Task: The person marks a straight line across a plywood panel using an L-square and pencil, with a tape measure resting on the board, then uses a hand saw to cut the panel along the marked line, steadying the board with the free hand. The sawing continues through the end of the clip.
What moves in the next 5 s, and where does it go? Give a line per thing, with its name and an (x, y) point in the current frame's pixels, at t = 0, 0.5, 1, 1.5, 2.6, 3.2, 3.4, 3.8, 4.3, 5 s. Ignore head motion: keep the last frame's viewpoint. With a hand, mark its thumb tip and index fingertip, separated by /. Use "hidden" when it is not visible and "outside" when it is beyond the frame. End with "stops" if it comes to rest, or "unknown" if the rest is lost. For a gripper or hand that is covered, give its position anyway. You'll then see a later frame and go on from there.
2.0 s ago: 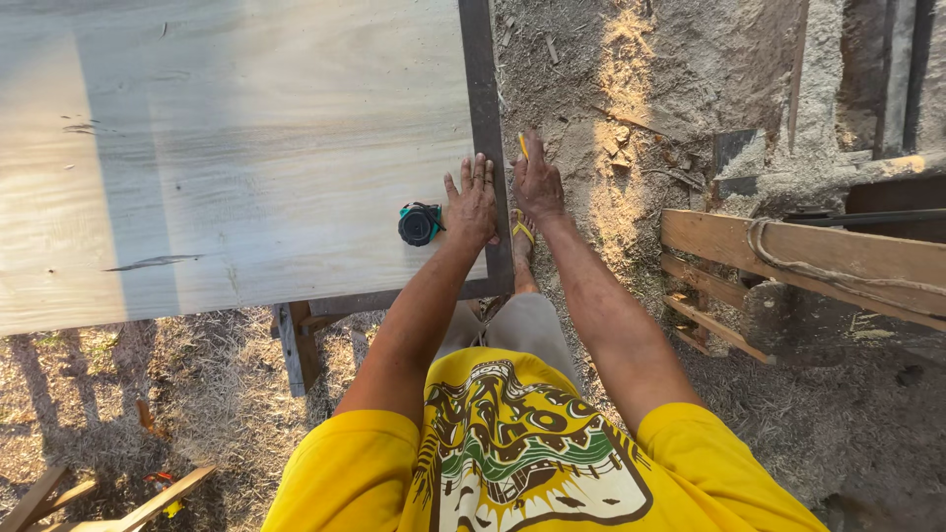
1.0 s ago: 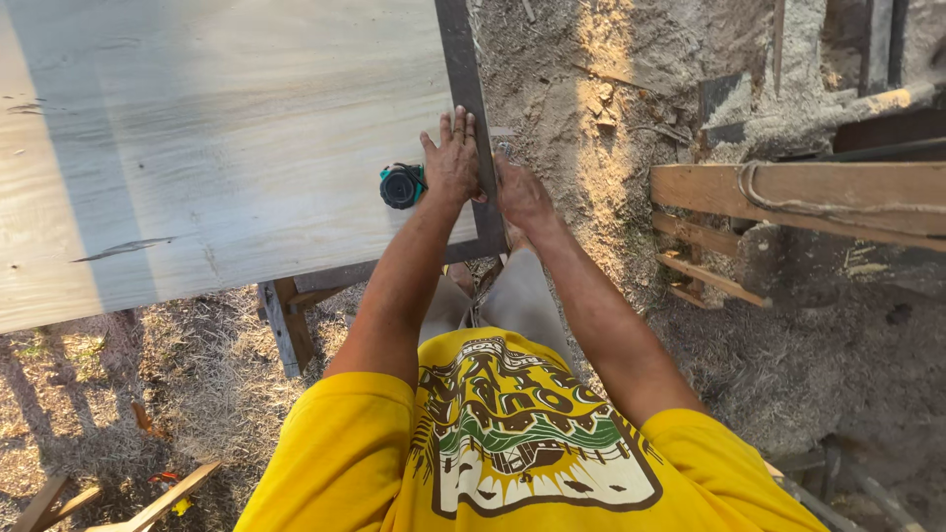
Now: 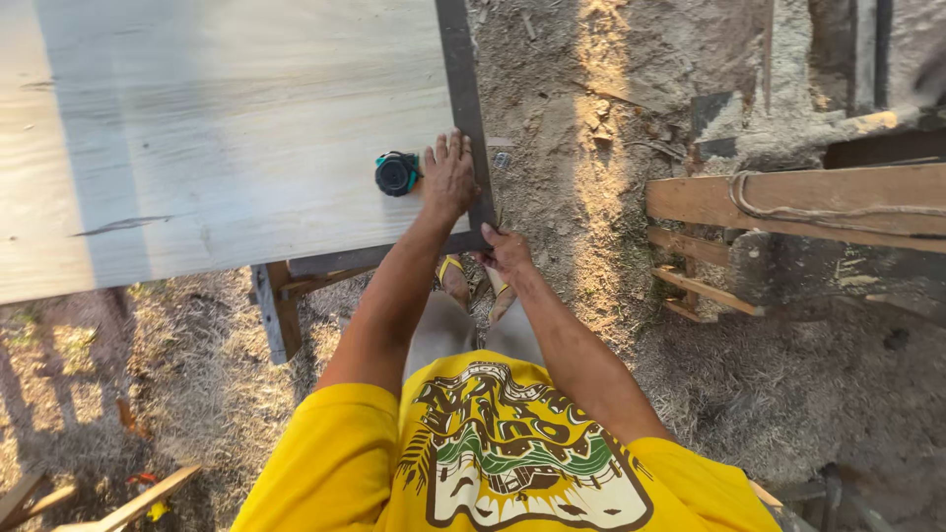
dark metal L-square: (466, 100) (444, 104) (424, 103) (461, 76) (561, 33) (538, 43) (593, 42) (530, 46) (474, 92) (471, 82)
yellow pencil: hidden hidden (456, 220) hidden hidden hidden hidden hidden (541, 224) (509, 213)
left hand: (486, 185)/(468, 119) (438, 247)/(438, 234) (421, 223)/(435, 228) (494, 250)/(469, 226) (601, 146)/(561, 114) (593, 137)/(562, 129) (623, 140)/(584, 115) (554, 228)/(535, 180) (457, 256)/(483, 224) (451, 232)/(475, 195)
right hand: (474, 214)/(468, 222) (449, 236)/(462, 243) (435, 224)/(435, 216) (470, 194)/(474, 197) (565, 175)/(574, 159) (563, 171)/(567, 166) (583, 165)/(586, 161) (549, 166)/(544, 183) (480, 198)/(487, 213) (481, 198)/(499, 211)

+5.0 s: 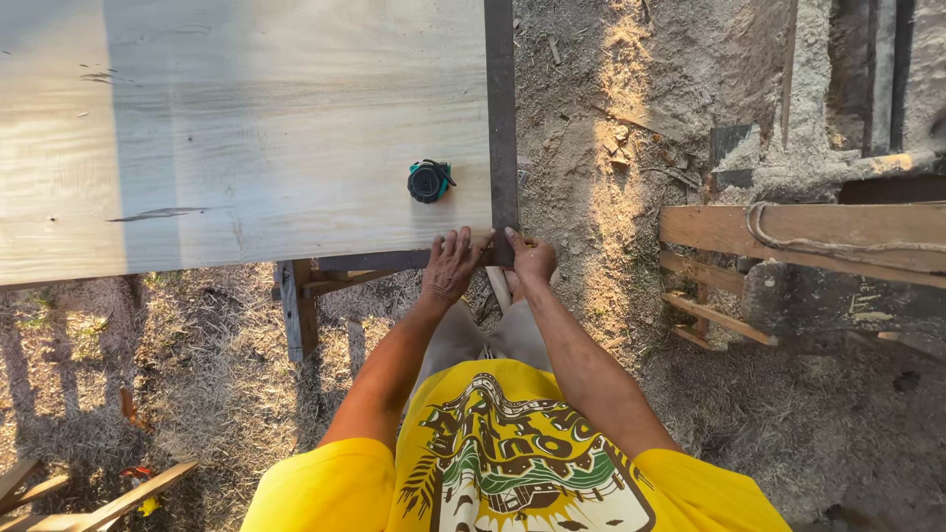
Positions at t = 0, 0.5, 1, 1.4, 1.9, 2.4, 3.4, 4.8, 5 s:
left hand: (471, 256)/(497, 223) (457, 256)/(501, 225) (460, 257)/(502, 228) (456, 255)/(502, 229) (458, 259)/(504, 229) (458, 261)/(503, 229) (465, 255)/(504, 226) (464, 250)/(502, 224) (474, 276)/(491, 229)
right hand: (502, 225)/(518, 238) (504, 224)/(514, 236) (502, 224)/(515, 232) (504, 225)/(514, 232) (505, 226)/(514, 229) (504, 225)/(508, 229) (534, 195)/(544, 187) (499, 187)/(541, 163) (499, 187)/(540, 163)

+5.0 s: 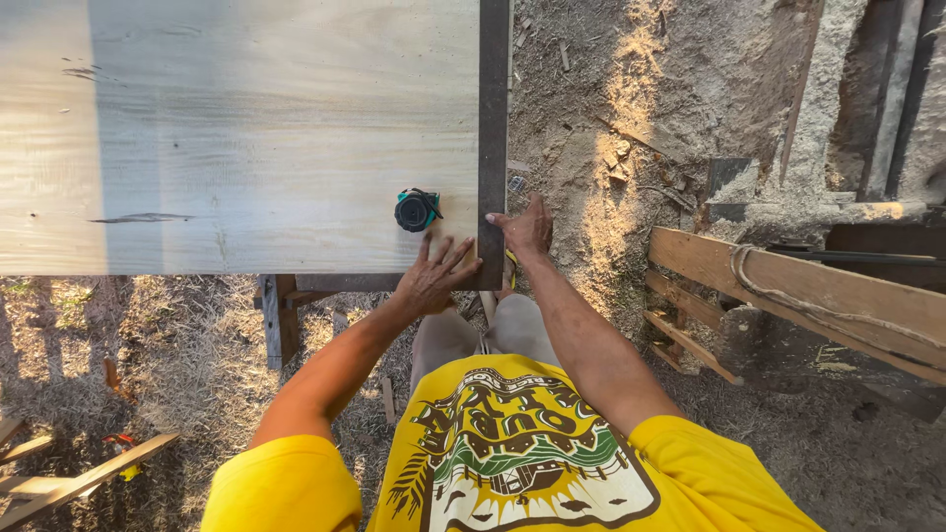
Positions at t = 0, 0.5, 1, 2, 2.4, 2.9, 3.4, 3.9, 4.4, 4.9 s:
yellow pencil: (511, 256) (512, 242) (512, 227) outside outside outside outside outside outside (509, 99)
left hand: (455, 303)/(476, 259) (496, 167)/(494, 70) (490, 166)/(495, 72) (488, 130)/(492, 85) (488, 127)/(492, 84) (488, 161)/(494, 85) (487, 170)/(493, 84) (488, 124)/(492, 78) (487, 126)/(492, 82) (496, 157)/(494, 76)
right hand: (488, 217)/(531, 195) (489, 218)/(532, 191) (512, 183)/(537, 164) outside outside (514, 49)/(512, 40) (513, 137)/(510, 124) outside outside (506, 125)/(505, 119)

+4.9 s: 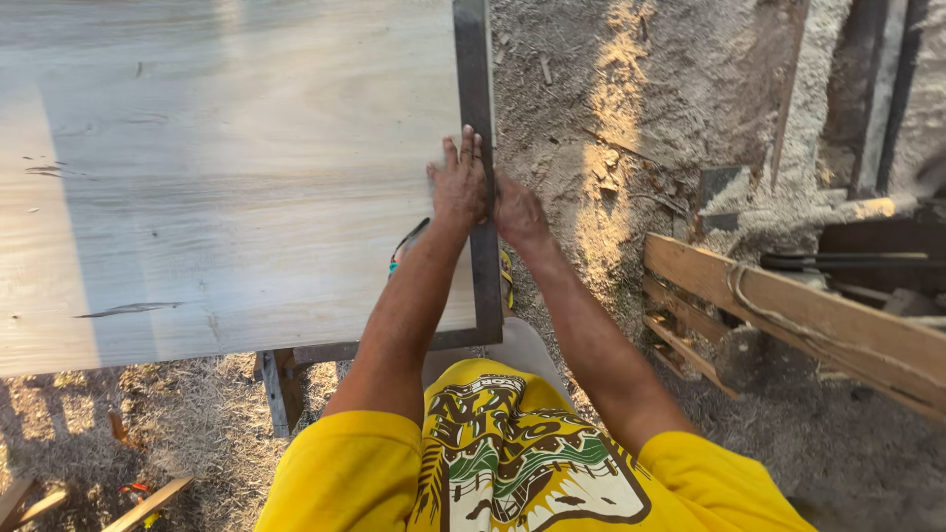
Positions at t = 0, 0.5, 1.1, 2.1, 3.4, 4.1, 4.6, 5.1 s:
dark metal L-square: (483, 185) (486, 216) (481, 211) (484, 226) (482, 239) (517, 367) outside outside
yellow pencil: (494, 156) (505, 284) hidden (507, 309) (506, 358) hidden hidden hidden
left hand: (485, 208)/(477, 130) (478, 198)/(486, 134) (491, 215)/(490, 202) (484, 289)/(484, 198) (471, 330)/(468, 276) (500, 411)/(484, 397) outside/(536, 526) outside
right hand: (493, 183)/(492, 173) (502, 296)/(503, 268) (507, 282)/(508, 255) (504, 315)/(500, 293) (480, 324)/(484, 330) (528, 419)/(527, 430) outside outside

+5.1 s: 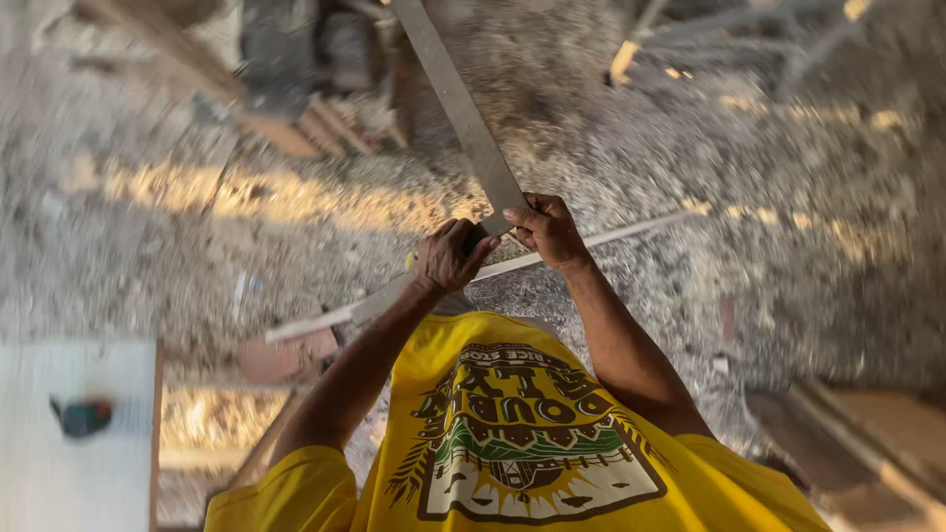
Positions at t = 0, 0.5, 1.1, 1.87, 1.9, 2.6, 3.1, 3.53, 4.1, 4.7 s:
dark metal L-square: (466, 118) (714, 61) outside outside outside outside outside outside stops
left hand: (495, 240)/(470, 240) (654, 155)/(634, 140) (740, 21)/(726, 7) outside outside outside outside outside outside outside
right hand: (512, 212)/(516, 222) (675, 152)/(673, 174) (772, 23)/(772, 31) outside outside outside outside outside outside outside

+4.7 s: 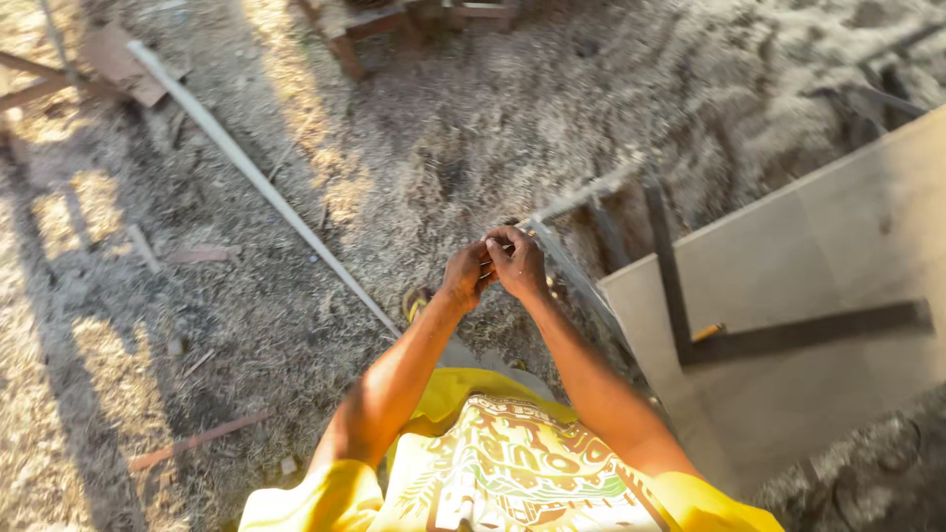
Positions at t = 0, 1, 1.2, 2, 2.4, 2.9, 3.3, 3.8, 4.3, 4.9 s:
left hand: (489, 239)/(498, 243) (713, 438)/(709, 451) outside outside outside outside outside outside outside outside
right hand: (490, 241)/(491, 233) (743, 460)/(745, 458) outside outside outside outside outside outside outside outside

